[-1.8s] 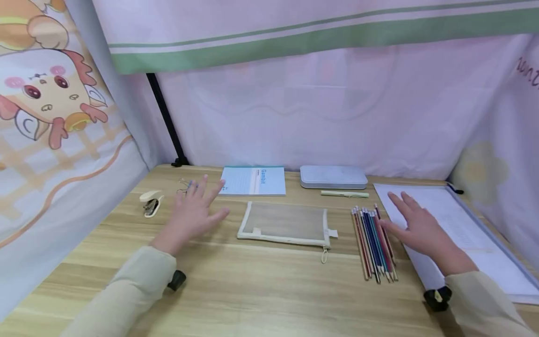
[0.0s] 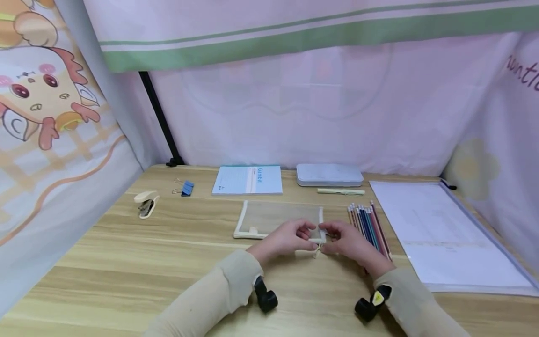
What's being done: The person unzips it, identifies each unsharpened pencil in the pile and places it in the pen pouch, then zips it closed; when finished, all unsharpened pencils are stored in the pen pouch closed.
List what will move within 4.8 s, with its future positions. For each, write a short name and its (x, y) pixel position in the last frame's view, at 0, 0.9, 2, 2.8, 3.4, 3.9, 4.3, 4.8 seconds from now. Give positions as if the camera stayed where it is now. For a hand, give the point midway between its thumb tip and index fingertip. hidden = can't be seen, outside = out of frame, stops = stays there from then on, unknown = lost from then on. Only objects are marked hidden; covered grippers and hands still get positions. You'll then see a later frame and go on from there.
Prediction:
left hand: (312, 237) (308, 239) (274, 239) (219, 236) (265, 216) (282, 235) (279, 234) (278, 233)
right hand: (315, 236) (313, 235) (315, 235) (315, 234) (317, 234) (317, 234) (318, 234) (360, 217)

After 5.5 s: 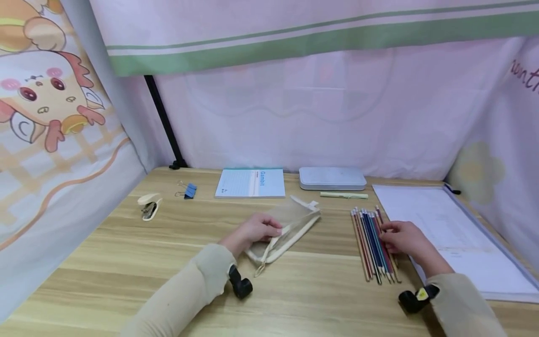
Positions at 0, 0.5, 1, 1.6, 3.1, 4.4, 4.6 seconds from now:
mesh zipper pen pouch: (283, 229) (283, 230) (286, 231) (294, 231) stops
natural wood pencil: (389, 248) (389, 247) (370, 238) (315, 225) hidden hidden hidden
dark striped pencil: hidden hidden hidden hidden hidden (363, 226) (343, 222)
left hand: (278, 232) (280, 229) (284, 226) (294, 227) (294, 218) (291, 219) (296, 220)
right hand: (376, 231) (379, 234) (369, 216) (312, 218) (367, 237) (359, 223) (340, 219)

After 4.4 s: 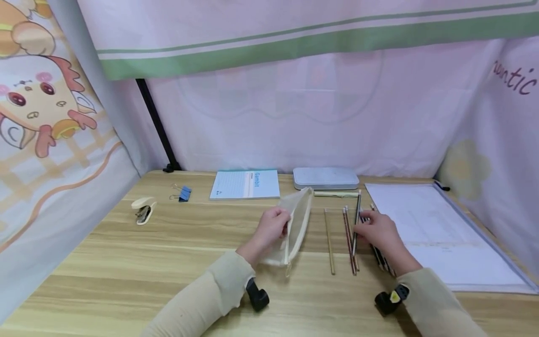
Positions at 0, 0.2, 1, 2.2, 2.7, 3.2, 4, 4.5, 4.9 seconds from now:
dark striped pencil: (356, 224) (336, 220) (312, 221) hidden hidden hidden hidden hidden hidden
natural wood pencil: (353, 242) (353, 242) (353, 242) (353, 242) (354, 240) (347, 227) (310, 222) hidden hidden
left hand: (286, 218) (291, 220) (296, 222) (291, 216) stops
right hand: (352, 221) (333, 218) (309, 218) (349, 233) (347, 237) (343, 224) (305, 222) (312, 219) (338, 221)

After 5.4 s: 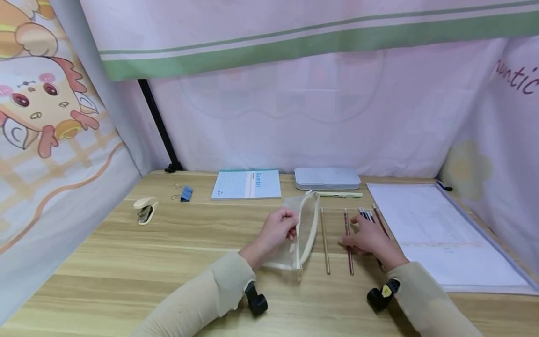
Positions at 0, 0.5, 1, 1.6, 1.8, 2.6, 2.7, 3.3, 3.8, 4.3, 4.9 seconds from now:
red striped pencil: (349, 242) (351, 240) (339, 230) (320, 222) (316, 221) (298, 237) (298, 237) (297, 233) (298, 234) (298, 235) hidden
natural wood pencil: (325, 242) (325, 242) (325, 242) (325, 242) (325, 242) (325, 242) (325, 242) (328, 240) (333, 239) (331, 219) (313, 224)
right hand: (340, 231) (342, 230) (336, 223) (315, 220) (308, 222) (324, 222) (324, 225) (321, 233) (329, 230) (329, 214) (307, 225)

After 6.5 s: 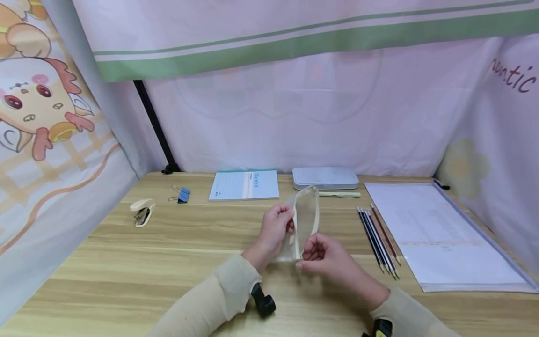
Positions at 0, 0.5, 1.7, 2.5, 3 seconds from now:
left hand: (290, 211) (293, 216) (288, 253) (273, 250) (258, 245)
right hand: (297, 259) (297, 261) (292, 245) (307, 241) (323, 239)

